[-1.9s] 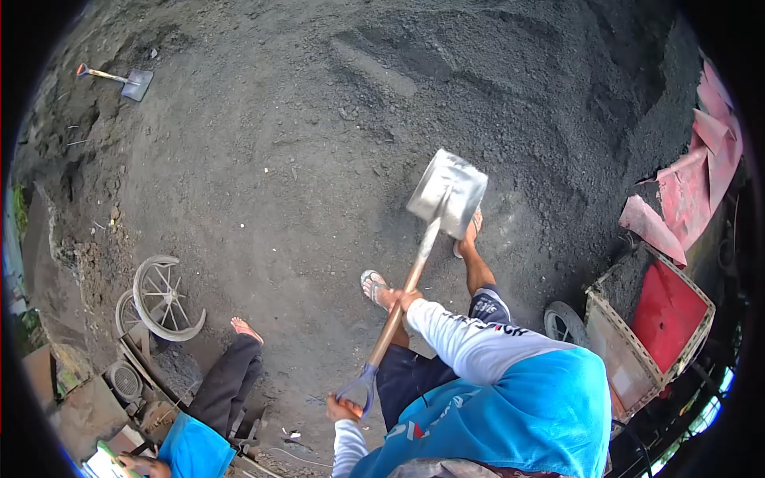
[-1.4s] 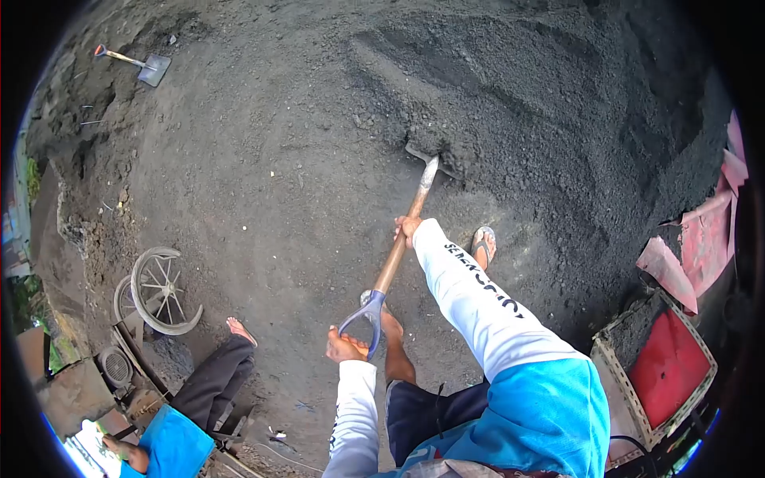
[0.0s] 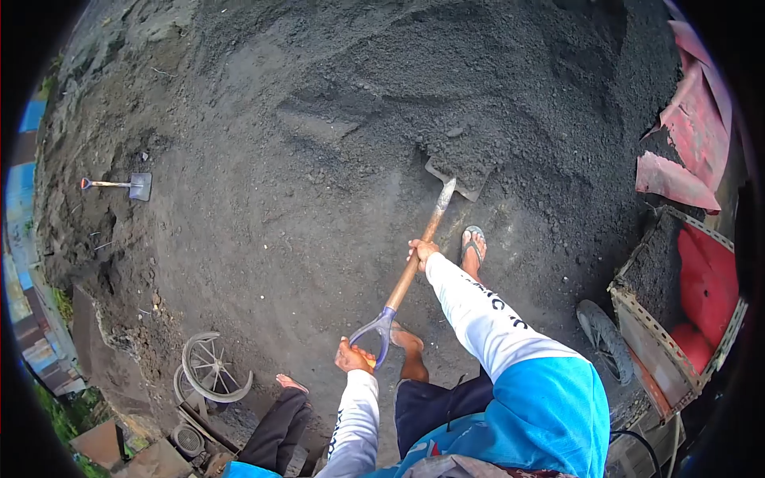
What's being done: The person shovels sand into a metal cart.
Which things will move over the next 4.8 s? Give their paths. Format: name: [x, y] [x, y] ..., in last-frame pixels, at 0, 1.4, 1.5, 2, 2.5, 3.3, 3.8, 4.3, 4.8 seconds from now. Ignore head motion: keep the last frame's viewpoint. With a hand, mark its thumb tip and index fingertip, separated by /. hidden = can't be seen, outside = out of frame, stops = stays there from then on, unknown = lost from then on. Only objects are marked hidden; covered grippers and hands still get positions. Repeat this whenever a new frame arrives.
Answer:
metal shovel with wooden shaft and blue D-grip: [427, 239] [362, 148] [392, 149] [653, 222] [313, 229] [411, 167] [391, 221] [291, 283] [331, 204]
left hand: [342, 338]/[353, 346] [251, 254]/[259, 262] [253, 251]/[262, 264] [601, 349]/[575, 280] [212, 354]/[225, 370] [261, 208]/[264, 221] [250, 260]/[261, 272] [229, 377]/[239, 387] [232, 284]/[241, 295]
right hand: [410, 241]/[413, 242] [345, 148]/[350, 157] [370, 150]/[375, 159] [652, 203]/[643, 211] [283, 253]/[290, 258] [412, 159]/[411, 168] [448, 184]/[451, 197] [278, 296]/[282, 299] [325, 203]/[333, 204]

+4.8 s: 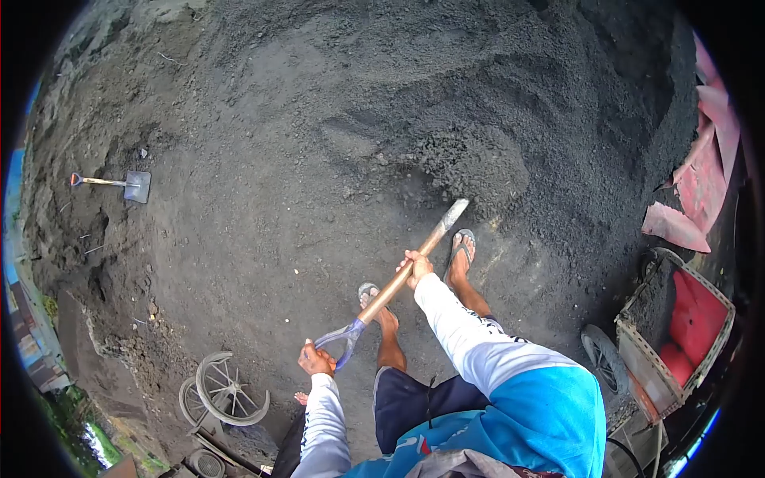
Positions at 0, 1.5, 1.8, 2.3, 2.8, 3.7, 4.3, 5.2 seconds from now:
metal shovel with wooden shaft and blue D-grip: [418, 257] [481, 259] [640, 294] [568, 248] [265, 292] [614, 289] [284, 326] [567, 266]
left hand: [306, 340]/[318, 350] [349, 319]/[357, 337] [579, 283]/[567, 298] [363, 292]/[373, 301] [202, 419]/[216, 423] [534, 343]/[510, 311] [227, 419]/[243, 429] [461, 258]/[445, 263]
right hand: [406, 252]/[411, 253] [460, 253]/[462, 257] [626, 276]/[623, 280] [572, 211]/[567, 217] [242, 305]/[248, 312] [648, 260]/[637, 267] [269, 333]/[274, 335] [597, 253]/[592, 261]

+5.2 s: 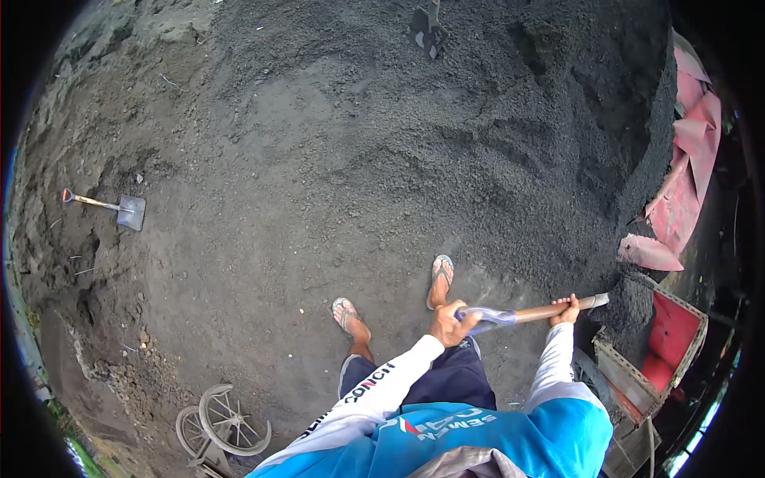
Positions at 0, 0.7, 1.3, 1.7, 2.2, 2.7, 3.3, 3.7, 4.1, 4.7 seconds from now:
metal shovel with wooden shaft and blue D-grip: [550, 311] [306, 348] [348, 261] [557, 302] [497, 299] [345, 304] [528, 291] [640, 343] [486, 299] [551, 219]
left hand: [479, 315]/[464, 317] [272, 454]/[288, 451] [268, 353]/[281, 361] [462, 293]/[456, 304] [361, 326]/[368, 343] [263, 382]/[275, 394] [409, 313]/[411, 328] [606, 397]/[597, 380] [369, 421]/[384, 431] [492, 242]/[495, 261]
right hand: [573, 294]/[569, 300] [292, 364]/[298, 366] [335, 262]/[338, 264] [557, 287]/[555, 288] [486, 285]/[484, 289] [327, 307]/[328, 309] [509, 281]/[509, 282] [641, 316]/[633, 318] [467, 307]/[469, 311] [535, 209]/[531, 214]

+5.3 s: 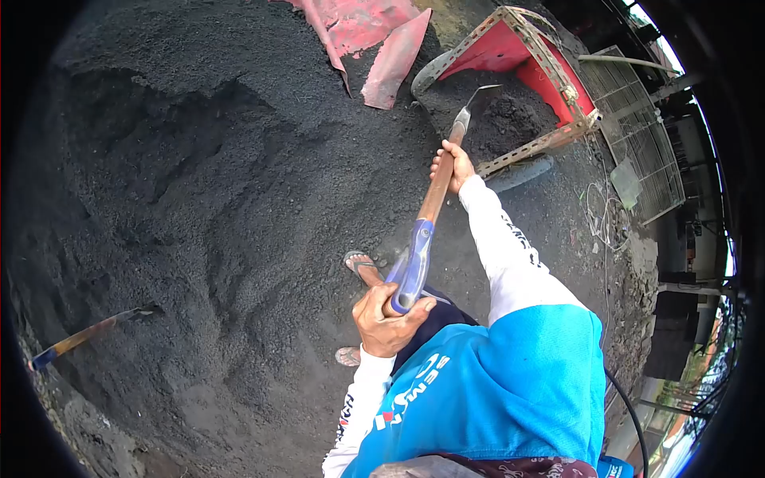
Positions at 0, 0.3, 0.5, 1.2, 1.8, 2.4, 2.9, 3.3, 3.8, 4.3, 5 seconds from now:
metal shovel with wooden shaft and blue D-grip: [441, 179] [337, 294] [333, 395] [370, 211] [342, 392] [316, 311] [377, 219] [339, 405] [277, 349] [435, 190] [332, 373]
left hand: [427, 299]/[399, 292] [336, 435]/[356, 435] outside [311, 359]/[331, 361] outside [334, 444]/[352, 442] [342, 367]/[345, 357] outside [316, 459]/[327, 455] [380, 293]/[385, 295] [359, 477]/[376, 474]
right hand: [443, 143]/[443, 153] [327, 306]/[331, 309] [335, 416]/[342, 419] [362, 204]/[364, 210] [333, 393]/[339, 394] [305, 321]/[310, 322] [373, 176]/[375, 184] [344, 416]/[347, 413] [269, 350]/[274, 352] [430, 152]/[429, 161] [324, 330]/[328, 333]

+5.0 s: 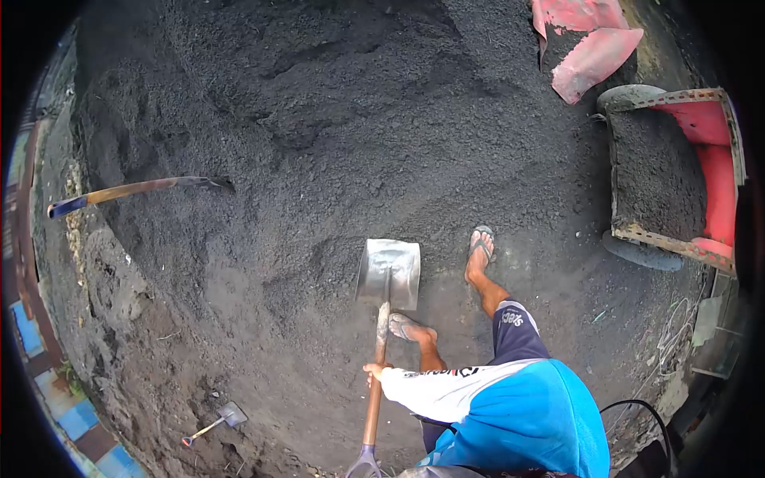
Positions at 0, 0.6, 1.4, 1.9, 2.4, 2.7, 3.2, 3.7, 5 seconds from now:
metal shovel with wooden shaft and blue D-grip: [380, 353] [560, 237] [391, 365] [433, 296] [663, 297] [539, 315] [433, 349] [486, 300] [495, 291]
left hand: [334, 458]/[351, 464] [401, 339]/[416, 356] [331, 464]/[347, 474] [357, 404]/[373, 414] [602, 410]/[596, 396] [431, 424]/[441, 426] [387, 442]/[402, 449] [401, 410]/[417, 420] [436, 371]/[446, 380]
right hand: [399, 304]/[402, 310] [541, 230]/[540, 236] [403, 334]/[405, 338] [423, 285]/[426, 288] [661, 228]/[655, 234] [528, 279]/[526, 285] [427, 348]/[427, 353] [473, 302]/[472, 307] [480, 279]/[480, 281]

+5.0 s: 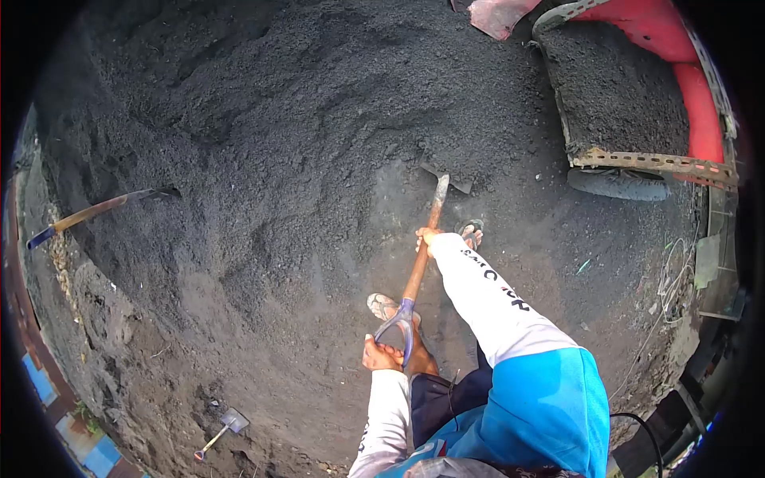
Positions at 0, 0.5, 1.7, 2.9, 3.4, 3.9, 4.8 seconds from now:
metal shovel with wooden shaft and blue D-grip: [426, 245] [505, 210] [422, 301] [660, 190] [347, 289] [379, 147] [354, 264]
left hand: [363, 342]/[376, 353] [371, 363]/[390, 379] [357, 398]/[369, 407] [548, 405]/[514, 390] [327, 450]/[350, 455] [275, 305]/[294, 324] [279, 416]/[300, 429]
right hand: [414, 237]/[415, 238] [474, 229]/[482, 231] [416, 293]/[416, 295] [637, 124]/[630, 129] [337, 309]/[343, 310] [358, 176]/[365, 178] [334, 274]/[340, 280]

